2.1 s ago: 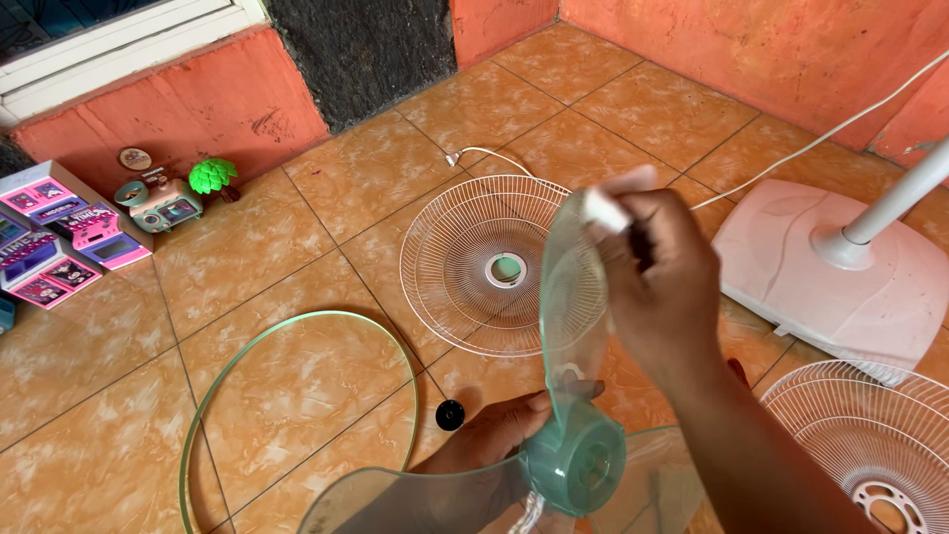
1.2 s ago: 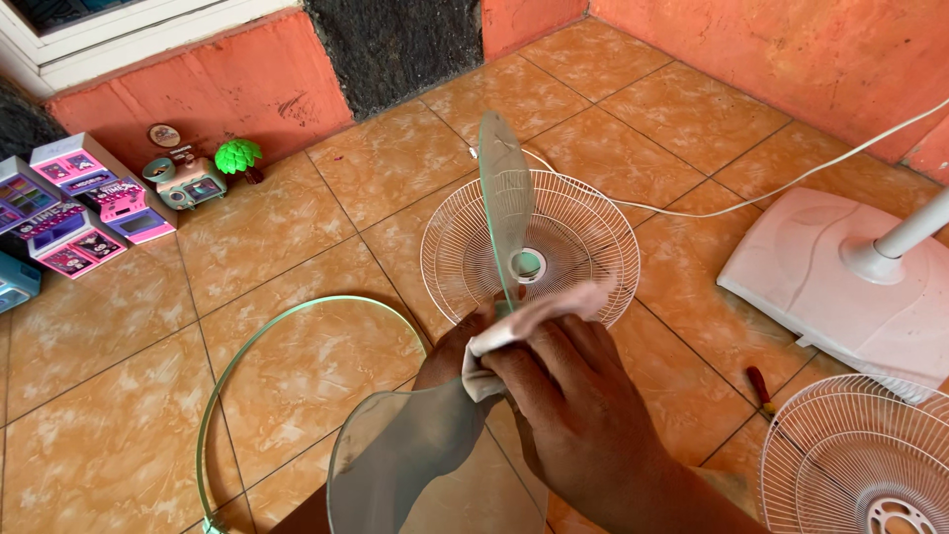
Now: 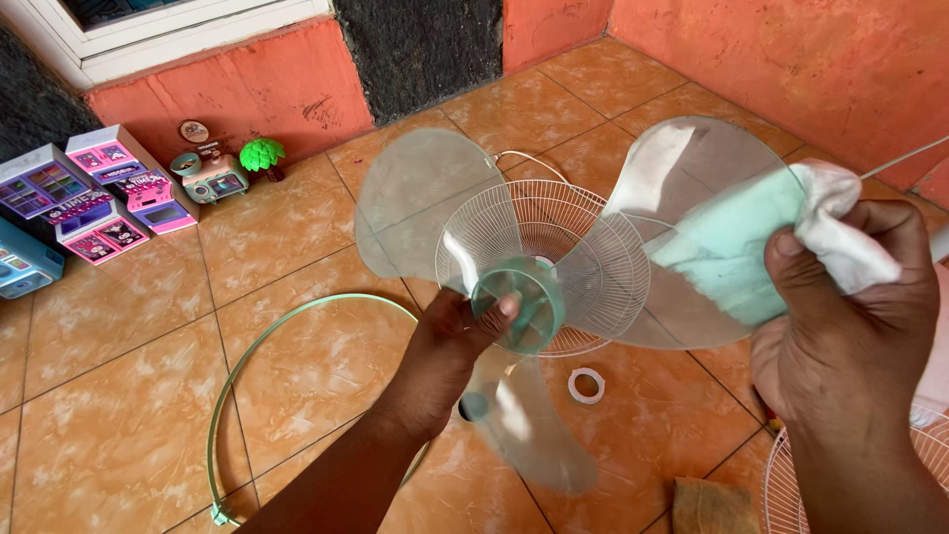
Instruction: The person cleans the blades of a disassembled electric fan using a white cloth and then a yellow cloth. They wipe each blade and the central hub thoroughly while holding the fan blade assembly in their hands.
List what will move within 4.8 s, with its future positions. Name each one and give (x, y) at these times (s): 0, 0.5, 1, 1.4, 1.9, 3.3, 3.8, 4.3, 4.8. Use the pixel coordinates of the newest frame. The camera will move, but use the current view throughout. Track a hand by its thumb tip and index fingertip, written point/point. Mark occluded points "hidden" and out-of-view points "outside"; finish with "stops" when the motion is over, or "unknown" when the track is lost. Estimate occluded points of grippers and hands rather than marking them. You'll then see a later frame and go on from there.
translucent green fan blade assembly: (519, 304) (515, 309) (550, 337) (519, 309) (546, 322) (540, 353) (604, 459) (586, 499) (580, 519)
white cloth: (793, 237) (593, 288) (648, 225) (582, 283) (695, 238) (583, 324) (549, 347) (582, 334) (567, 349)
left hand: (514, 295)/(513, 289) (497, 286)/(520, 318) (537, 311)/(548, 324) (493, 291)/(525, 314) (525, 300)/(549, 314) (579, 394)/(550, 375) (585, 508)/(557, 451) outside/(559, 497) outside/(569, 526)
right hand: (783, 241)/(832, 230) (610, 339)/(585, 286) (654, 255)/(635, 208) (579, 329)/(567, 275) (712, 287)/(702, 218) (606, 359)/(571, 288) (560, 346)/(525, 284) (603, 369)/(571, 332) (579, 384)/(543, 336)

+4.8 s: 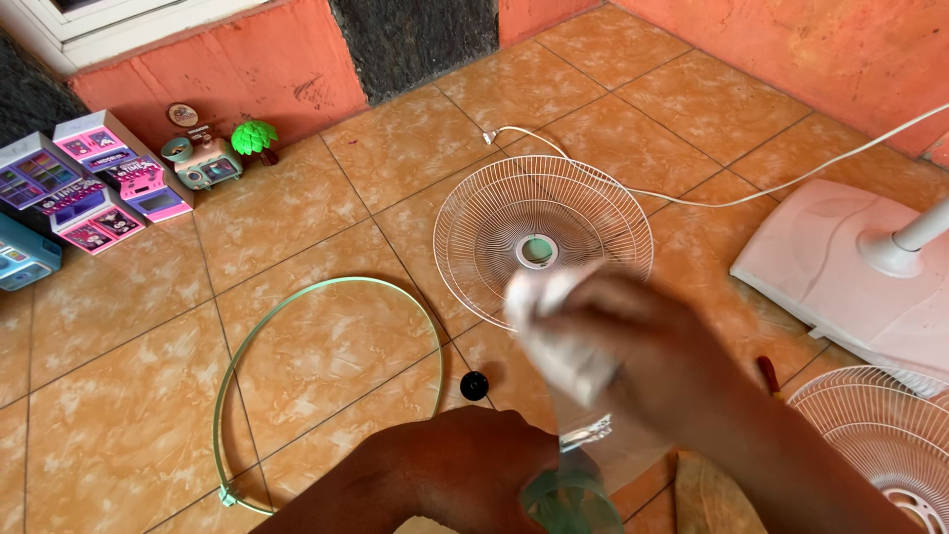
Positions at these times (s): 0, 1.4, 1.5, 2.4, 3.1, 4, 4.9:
translucent green fan blade assembly: (572, 501) (570, 453) (567, 451) (579, 426) (515, 333) (514, 294) (549, 317)
white cloth: (556, 329) (567, 256) (597, 239) (614, 243) (557, 327) (590, 304) (603, 300)
left hand: outside/(562, 507) (547, 497)/(516, 458) (548, 492)/(515, 452) (575, 470)/(572, 396) (572, 378)/(559, 329) (531, 340)/(502, 260) (561, 365)/(536, 285)
right hand: (570, 366)/(530, 317) (581, 271)/(562, 224) (613, 257)/(607, 213) (630, 242)/(640, 229) (545, 331)/(549, 299) (590, 321)/(595, 299) (581, 292)/(616, 270)

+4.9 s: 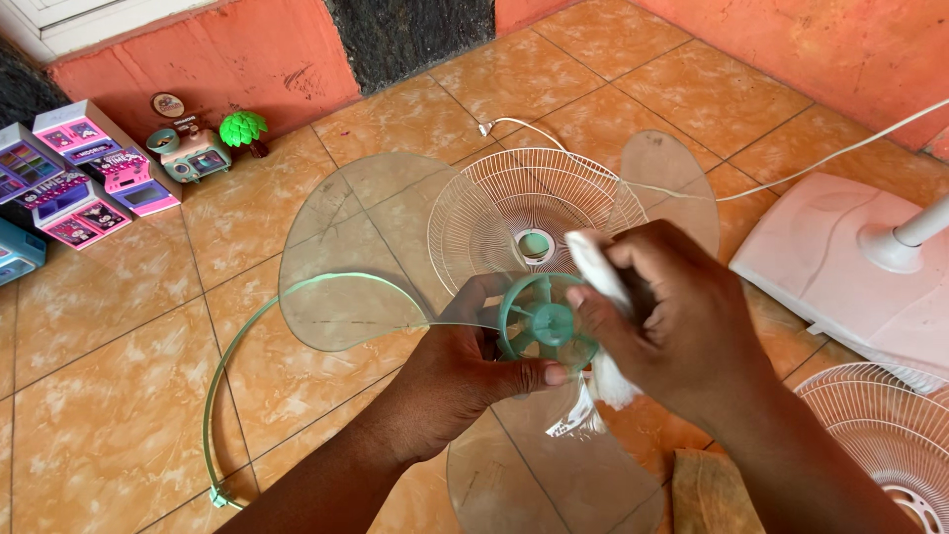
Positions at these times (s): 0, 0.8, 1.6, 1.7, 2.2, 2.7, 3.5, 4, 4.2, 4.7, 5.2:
translucent green fan blade assembly: (547, 322) (643, 183) (605, 235) (601, 227) (593, 203) (660, 158) (637, 154) (629, 148) (616, 129) (632, 157) (647, 171)
white cloth: (603, 304) (817, 140) (708, 237) (706, 210) (688, 196) (749, 143) (695, 226) (715, 203) (674, 235) (701, 229) (740, 230)
left hand: (560, 372)/(535, 287) (667, 268)/(615, 137) (639, 309)/(612, 195) (642, 298)/(609, 185) (636, 265)/(598, 163) (700, 239)/(685, 106) (663, 238)/(643, 170) (656, 222)/(639, 156) (647, 214)/(629, 55) (652, 227)/(638, 192) (678, 254)/(657, 124)
right hand: (581, 296)/(617, 274) (763, 149)/(827, 78) (675, 259)/(688, 213) (662, 212)/(695, 175) (651, 201)/(652, 162) (736, 153)/(759, 118) (716, 155)/(700, 91) (692, 177)/(680, 110) (692, 157)/(663, 132) (708, 182)/(689, 130) (755, 154)/(701, 147)

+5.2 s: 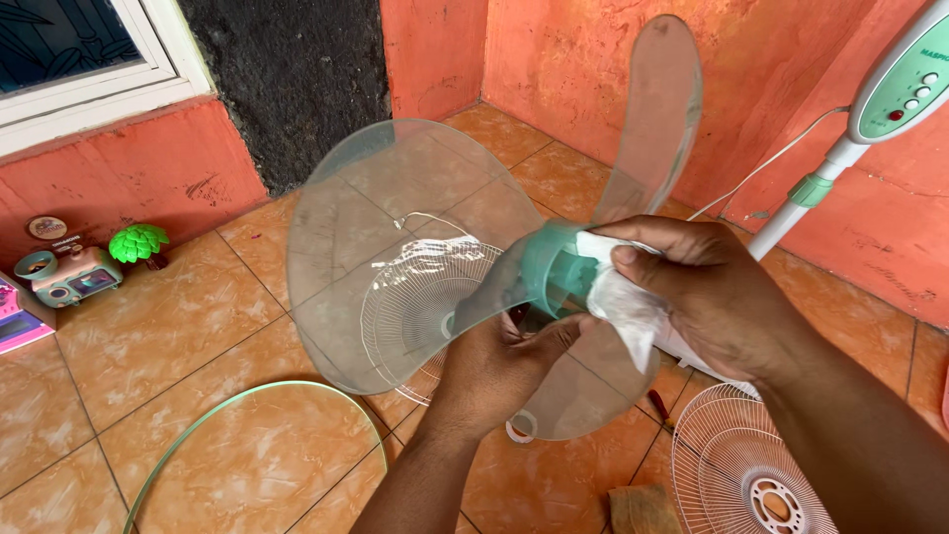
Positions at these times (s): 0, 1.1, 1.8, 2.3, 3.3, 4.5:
translucent green fan blade assembly: (560, 270) (513, 224) (587, 292) (607, 333) (580, 291) (579, 305)
white cloth: (623, 301) (655, 307) (645, 227) (587, 256) (591, 268) (636, 284)
left hand: (590, 323)/(561, 240) (539, 274)/(527, 260) (445, 264)/(582, 265) (583, 389)/(603, 304) (588, 320)/(591, 287) (607, 347)/(595, 328)
right hand: (621, 256)/(588, 249) (656, 257)/(616, 245) (620, 269)/(610, 201) (608, 308)/(564, 259) (626, 292)/(589, 258) (604, 285)/(618, 257)

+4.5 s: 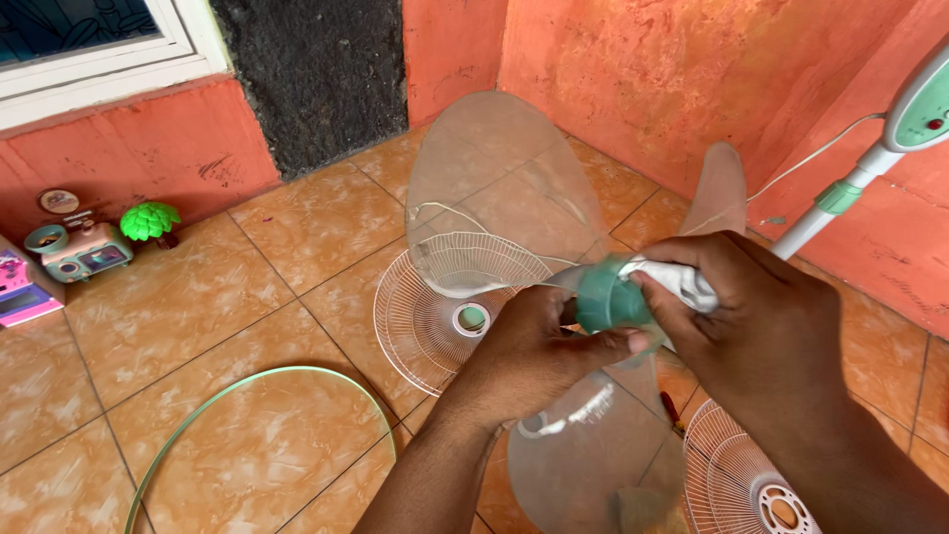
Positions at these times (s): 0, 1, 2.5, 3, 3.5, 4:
translucent green fan blade assembly: (612, 301) (589, 289) (607, 353) (584, 293) (621, 286) (626, 318)
white cloth: (675, 282) (643, 317) (704, 382) (718, 303) (690, 277) (677, 296)
left hand: (642, 344)/(626, 325) (615, 329)/(611, 262) (610, 404)/(626, 340) (578, 340)/(569, 328) (621, 368)/(615, 260) (524, 252)/(598, 274)
right hand: (641, 282)/(658, 254) (638, 302)/(621, 277) (693, 369)/(646, 353) (710, 311)/(679, 269) (669, 281)/(668, 252) (647, 300)/(643, 265)

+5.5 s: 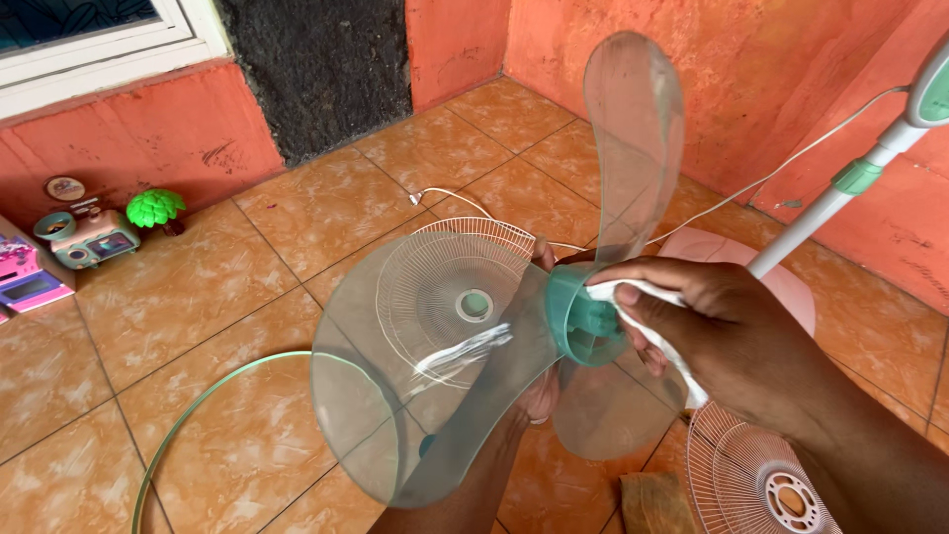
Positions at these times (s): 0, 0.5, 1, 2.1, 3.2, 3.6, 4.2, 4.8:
translucent green fan blade assembly: (586, 313) (574, 310) (582, 318) (557, 292) (607, 283) (599, 275) (591, 279) (559, 290)
white cloth: (652, 319) (617, 317) (639, 312) (626, 302) (690, 241) (685, 281) (641, 307) (599, 330)
left hand: (556, 283)/(570, 256) (567, 290)/(570, 272) (544, 260)/(584, 271) (514, 249)/(556, 255) (605, 337)/(587, 226) (608, 339)/(598, 217) (604, 334)/(604, 249) (565, 338)/(564, 291)
right hand: (616, 291)/(591, 296) (639, 332)/(593, 289) (659, 320)/(602, 288) (647, 280)/(617, 273) (695, 256)/(717, 235) (719, 300)/(693, 259) (617, 329)/(614, 265) (583, 326)/(581, 278)

